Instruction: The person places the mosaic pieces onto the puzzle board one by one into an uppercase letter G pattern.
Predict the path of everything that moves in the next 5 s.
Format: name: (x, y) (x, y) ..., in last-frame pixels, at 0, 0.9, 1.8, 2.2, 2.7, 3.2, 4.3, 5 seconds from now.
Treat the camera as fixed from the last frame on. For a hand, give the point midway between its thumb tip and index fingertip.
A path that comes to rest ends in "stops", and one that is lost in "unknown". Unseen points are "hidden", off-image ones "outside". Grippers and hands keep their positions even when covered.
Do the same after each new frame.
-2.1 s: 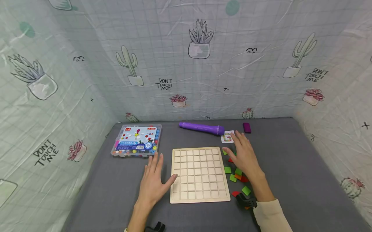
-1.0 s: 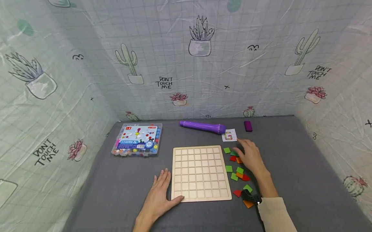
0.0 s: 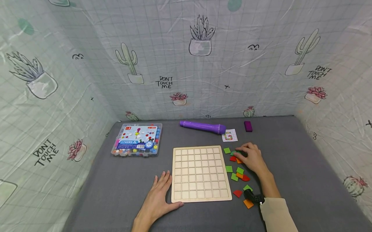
dark green quarter-circle tile: (234, 153) (234, 153) (236, 153) (230, 150) (217, 149) (204, 151) (181, 152) (178, 153)
right hand: (235, 153) (235, 154) (234, 152) (230, 150) (218, 148) (204, 150) (181, 149) (177, 151)

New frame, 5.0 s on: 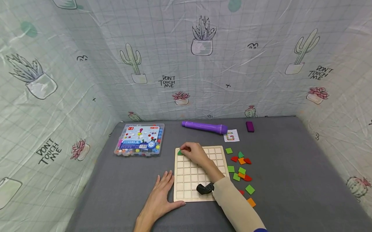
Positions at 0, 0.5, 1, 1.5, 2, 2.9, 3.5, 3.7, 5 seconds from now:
dark green quarter-circle tile: (180, 153) (184, 156) (187, 158) stops
right hand: (179, 151) (184, 154) (186, 156) (185, 157) (191, 152) (214, 151) (227, 149) stops

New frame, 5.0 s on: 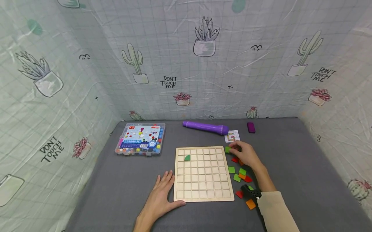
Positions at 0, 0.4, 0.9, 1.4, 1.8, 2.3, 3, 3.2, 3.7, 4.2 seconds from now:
light green square tile: (227, 150) (220, 150) (212, 151) (201, 154) (195, 156) stops
right hand: (228, 150) (221, 150) (212, 151) (201, 153) (195, 155) (193, 157) (192, 157) (193, 156) (204, 152) (220, 153)

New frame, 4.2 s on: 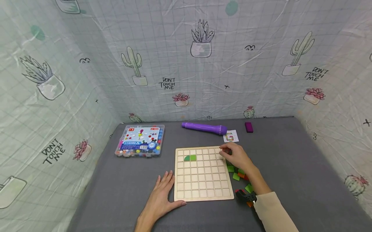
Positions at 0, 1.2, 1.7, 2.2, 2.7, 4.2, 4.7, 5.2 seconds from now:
orange square tile: hidden (241, 161) (241, 160) (241, 160) (234, 157) (201, 155) stops
right hand: (219, 152) (241, 163) (243, 163) (242, 162) (235, 157) (200, 155) stops

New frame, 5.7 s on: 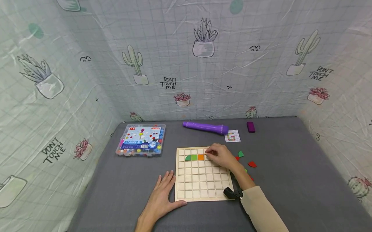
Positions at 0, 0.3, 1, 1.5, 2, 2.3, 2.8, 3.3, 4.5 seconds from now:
dark green quarter-circle tile: (241, 154) (241, 154) (241, 154) (241, 155) (242, 155) (244, 155) (246, 155) (234, 153) (207, 156)
right hand: (205, 154) (211, 154) (230, 153) (240, 154) (242, 156) (242, 156) (245, 155) (234, 152) (205, 156)

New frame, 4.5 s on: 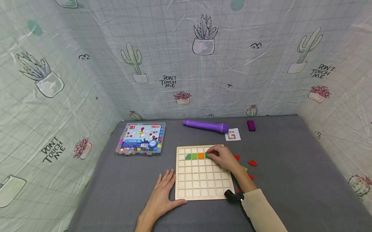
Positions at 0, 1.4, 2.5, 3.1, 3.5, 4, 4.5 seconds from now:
light green square tile: (232, 168) (232, 168) (232, 168) (232, 167) (234, 166) (235, 165) (229, 161)
right hand: (206, 155) (206, 155) (227, 158) (232, 168) (233, 168) (235, 166) (228, 161)

